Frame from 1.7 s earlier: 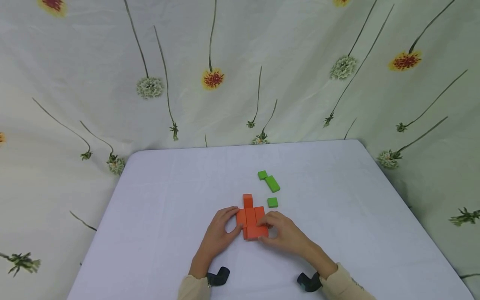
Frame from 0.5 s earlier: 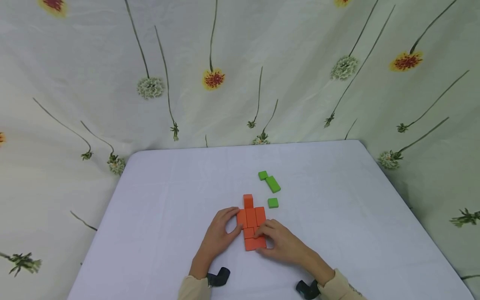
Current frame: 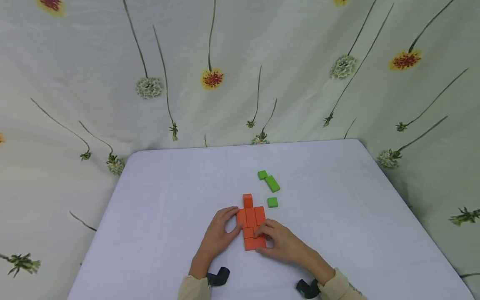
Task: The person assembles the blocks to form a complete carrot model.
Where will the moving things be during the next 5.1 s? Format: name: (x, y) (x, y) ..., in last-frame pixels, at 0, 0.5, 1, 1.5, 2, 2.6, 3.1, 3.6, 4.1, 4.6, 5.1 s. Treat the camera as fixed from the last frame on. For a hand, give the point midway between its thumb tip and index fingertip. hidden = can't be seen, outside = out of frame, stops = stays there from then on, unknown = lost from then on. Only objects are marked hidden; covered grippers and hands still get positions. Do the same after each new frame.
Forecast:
orange triangular block: (247, 201) (247, 201) (247, 201) (247, 201) (248, 201) (250, 201) (251, 200) (254, 199) (259, 199) (263, 208) (262, 221)
right hand: (247, 243) (246, 243) (246, 225) (243, 202) (238, 198) (242, 198) (244, 199) (245, 199) (250, 200) (254, 210) (252, 224)

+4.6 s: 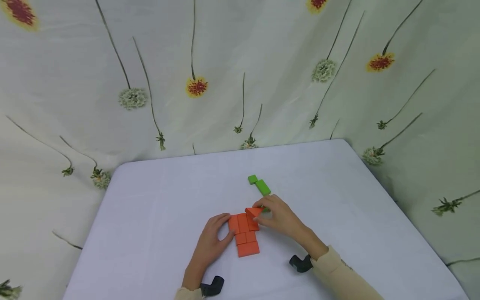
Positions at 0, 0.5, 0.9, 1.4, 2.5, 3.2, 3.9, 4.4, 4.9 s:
orange triangular block: (253, 212) (254, 226) (251, 242) (250, 253) (248, 257) stops
right hand: (244, 214) (243, 229) (241, 244) (239, 254) (237, 261) (238, 260) (242, 246) (253, 207) (257, 191)

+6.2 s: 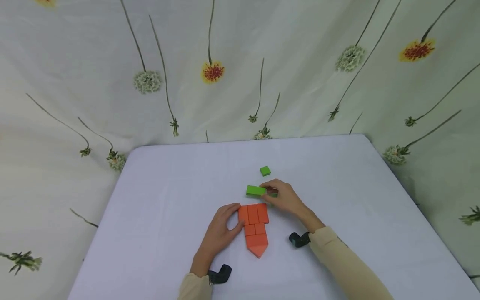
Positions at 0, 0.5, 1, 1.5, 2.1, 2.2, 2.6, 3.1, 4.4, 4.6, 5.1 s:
green rectangular block: (257, 192) (251, 198) stops
green square block: (275, 195) (275, 195) (275, 195) (275, 195) (268, 189) (265, 188) (263, 190) stops
green square block: (265, 171) (265, 171) (265, 171) (265, 171) (265, 171) (265, 171) (265, 171) (265, 171) (264, 171) (261, 172) (249, 180)
right hand: (252, 192) (247, 196) (248, 198) (257, 193) (255, 189) (253, 189) (251, 190) (250, 190) (255, 171) (253, 172) (242, 179)

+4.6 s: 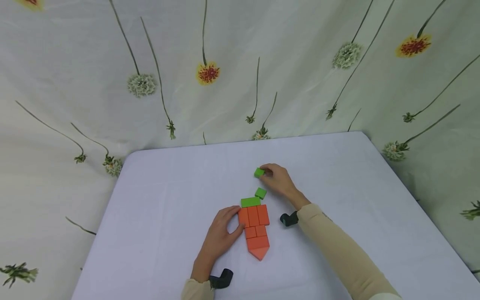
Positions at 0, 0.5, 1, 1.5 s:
green square block: (259, 173) (248, 182) (240, 192) hidden
right hand: (251, 173) (241, 181) (232, 190) unknown

